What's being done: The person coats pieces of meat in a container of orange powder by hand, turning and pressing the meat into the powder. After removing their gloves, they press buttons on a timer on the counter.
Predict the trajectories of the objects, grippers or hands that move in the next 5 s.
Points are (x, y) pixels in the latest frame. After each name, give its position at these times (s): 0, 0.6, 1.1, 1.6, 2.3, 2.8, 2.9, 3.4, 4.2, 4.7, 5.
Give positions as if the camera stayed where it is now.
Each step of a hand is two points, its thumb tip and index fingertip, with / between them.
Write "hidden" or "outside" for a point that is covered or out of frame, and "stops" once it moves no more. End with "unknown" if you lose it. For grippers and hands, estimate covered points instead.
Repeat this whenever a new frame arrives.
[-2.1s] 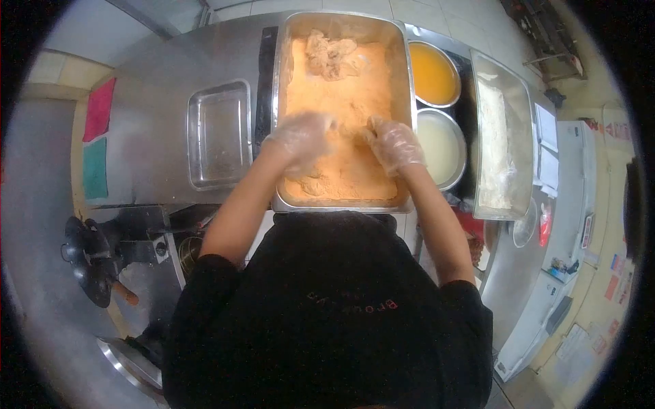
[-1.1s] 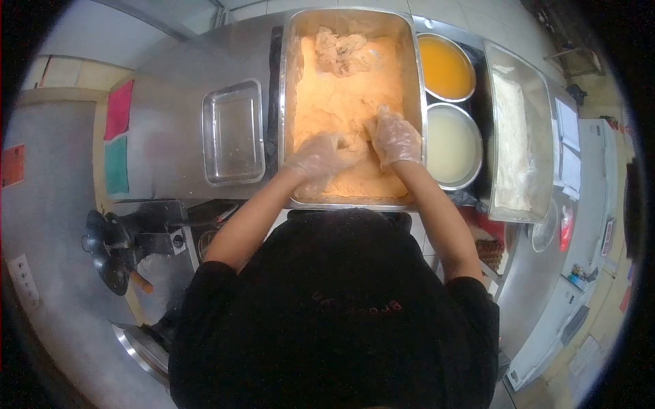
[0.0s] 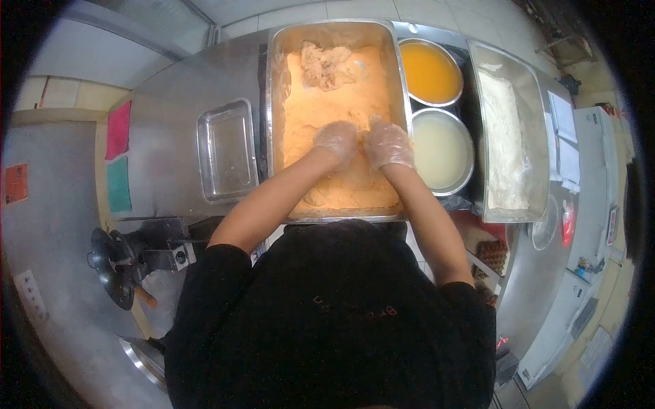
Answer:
curled powder-coated meat piece: (372, 130) (369, 130) (373, 124) (375, 133) (364, 112) (364, 61) (368, 57) stops
ragged powder-coated meat piece: (347, 143) (319, 138) (320, 120) (334, 127) (327, 125) (309, 56) (309, 62) stops
left hand: (347, 145)/(345, 142) (336, 136)/(328, 131) (330, 109)/(332, 113) (342, 147)/(338, 149) (331, 106)/(335, 106) (322, 58)/(313, 53) (329, 101)/(318, 96) (328, 181)/(311, 148) (333, 128)/(321, 103) (324, 116)/(331, 105) (330, 116)/(330, 107)
right hand: (373, 134)/(377, 128) (364, 125)/(374, 124) (375, 115)/(385, 118) (378, 124)/(387, 128) (364, 102)/(370, 108) (364, 66)/(370, 53) (369, 114)/(372, 96) (363, 137)/(360, 133) (352, 102)/(366, 105) (356, 99)/(356, 91) (345, 101)/(348, 105)

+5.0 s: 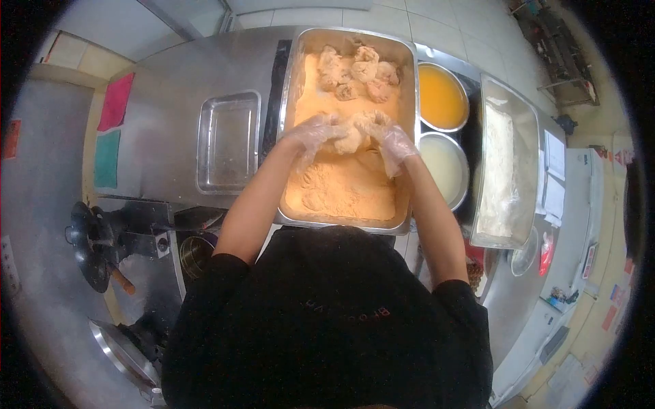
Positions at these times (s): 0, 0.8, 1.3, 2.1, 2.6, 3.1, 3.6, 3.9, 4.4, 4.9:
large flat powder-coated meat piece: (351, 136) (345, 146) (343, 144) (344, 129) (342, 102) (322, 101) stops
rounded powder-coated meat piece: hidden hidden hidden (382, 181) (329, 187) (318, 165) (312, 159) (314, 160) (328, 129) (313, 75)
oval powder-coated meat piece: hidden hidden hidden hidden hidden (360, 180) (359, 165) (375, 171) (378, 134) (343, 84)
left hand: (345, 125)/(344, 116) (333, 146)/(335, 133) (367, 181)/(367, 173) (381, 188)/(373, 172) (339, 176)/(329, 160) (336, 174)/(326, 151) (323, 166)/(315, 139) (320, 161)/(313, 146) (325, 128)/(322, 115) (317, 191)/(315, 172)
right hand: (364, 114)/(362, 117) (356, 136)/(366, 132) (362, 130)/(358, 129) (356, 110)/(360, 111) (341, 90)/(350, 88) (353, 188)/(359, 179) (354, 169)/(356, 154) (362, 177)/(365, 171) (364, 130)/(376, 131) (370, 196)/(377, 184)

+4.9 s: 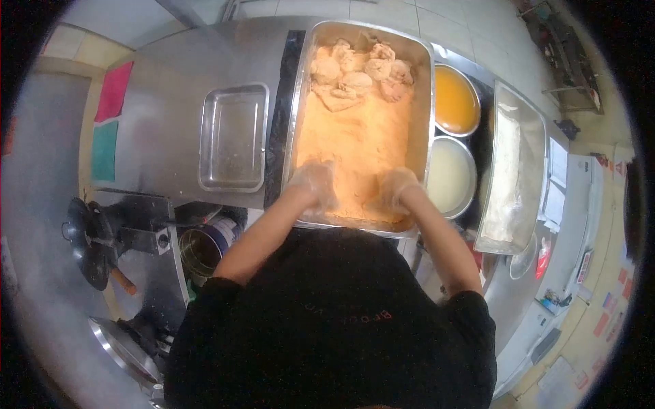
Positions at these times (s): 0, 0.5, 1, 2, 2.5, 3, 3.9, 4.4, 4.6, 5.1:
angular powder-coated meat piece: hidden (316, 166) (319, 165) (337, 171) (366, 100) stops
small powder-coated meat piece: hidden (380, 197) (376, 166) (387, 170) (399, 105) stops
small powder-coated meat piece: hidden hidden hidden hidden hidden (336, 192) (408, 109) (395, 110) stops
left hand: (327, 193)/(325, 172) (335, 202)/(324, 173) (350, 190)/(330, 165) (352, 168)/(341, 162) (351, 188)/(337, 181) (348, 185)/(346, 180) (355, 170)/(347, 162) (350, 129)/(357, 120) (364, 144)/(368, 136) (366, 150)/(358, 145)
right hand: (381, 200)/(388, 186) (390, 211)/(370, 217) (367, 172)/(376, 159) (384, 163)/(384, 160) (377, 168)/(380, 158) (358, 182)/(357, 170) (401, 123)/(403, 121) (415, 130)/(376, 121) (418, 137)/(377, 129) (379, 149)/(364, 134)

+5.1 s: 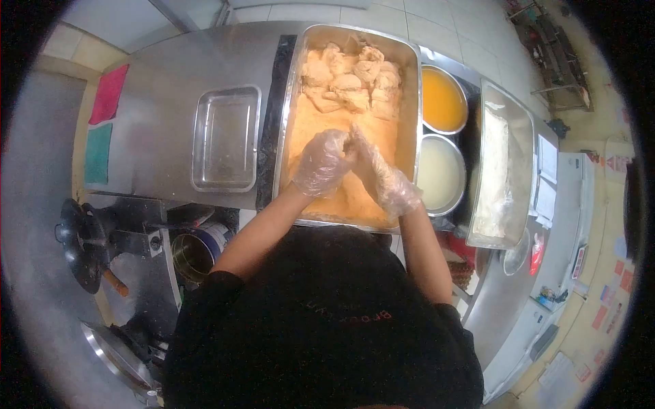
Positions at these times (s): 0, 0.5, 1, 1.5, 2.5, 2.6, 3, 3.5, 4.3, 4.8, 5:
left hand: (355, 145)/(348, 141) (356, 133)/(354, 130) (377, 155)/(376, 155) (401, 179)/(399, 174) (356, 156)/(356, 154) (359, 153)/(359, 150) (356, 174)/(359, 172) (348, 163)/(349, 164) (356, 192)/(359, 189) (354, 187)/(355, 178) (356, 179)/(359, 173)
right hand: (367, 142)/(353, 130) (371, 166)/(367, 144) (398, 196)/(392, 161) (405, 210)/(418, 185) (415, 162)/(377, 148) (416, 169)/(383, 151) (420, 179)/(391, 156) (435, 180)/(393, 155) (439, 182)/(399, 153) (382, 185)/(387, 154) (381, 186)/(385, 159)

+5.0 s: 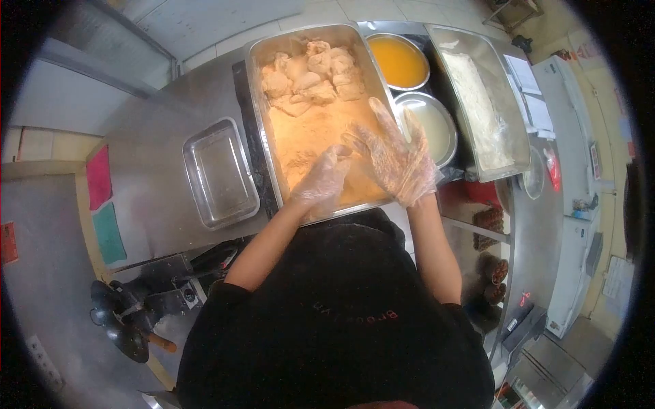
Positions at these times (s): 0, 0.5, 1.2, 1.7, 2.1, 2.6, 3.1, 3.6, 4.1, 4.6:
left hand: (347, 157)/(349, 152) (339, 133)/(342, 128) (346, 130)/(347, 130) (350, 127)/(354, 122) (333, 113)/(337, 114) (341, 127)/(344, 131) (325, 118)/(310, 111) (366, 135)/(371, 132) (386, 167)/(387, 166) (380, 178)/(381, 176)
right hand: (369, 151)/(363, 125) (368, 155)/(356, 127) (398, 133)/(376, 120) (397, 140)/(372, 136) (405, 138)/(373, 139) (419, 131)/(388, 130) (471, 143)/(436, 140) (430, 128)/(384, 129) (446, 137)/(409, 122) (455, 139)/(414, 121)

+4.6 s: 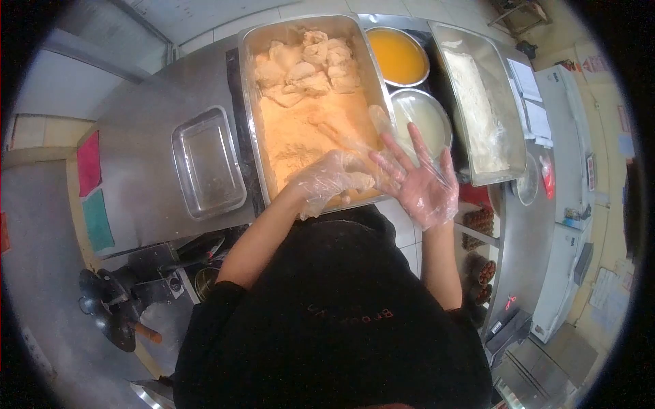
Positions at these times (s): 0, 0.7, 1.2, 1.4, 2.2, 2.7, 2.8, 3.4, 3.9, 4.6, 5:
left hand: (369, 180)/(370, 176) (367, 157)/(369, 151) (318, 122)/(367, 133) (322, 127)/(362, 132) (305, 120)/(350, 129) (313, 129)/(344, 134) (315, 132)/(343, 137) (335, 129)/(350, 134) (241, 83)/(317, 73) (265, 93)/(297, 63) (218, 76)/(301, 66)
right hand: (450, 146)/(408, 123) (456, 145)/(421, 119) (377, 152)/(376, 142) (371, 153)/(371, 149) (365, 132)/(362, 120) (360, 121)/(359, 117) (357, 118)/(356, 105) (344, 114)/(343, 101) (346, 140)/(339, 138) (350, 128)/(352, 119) (332, 153)/(327, 149)

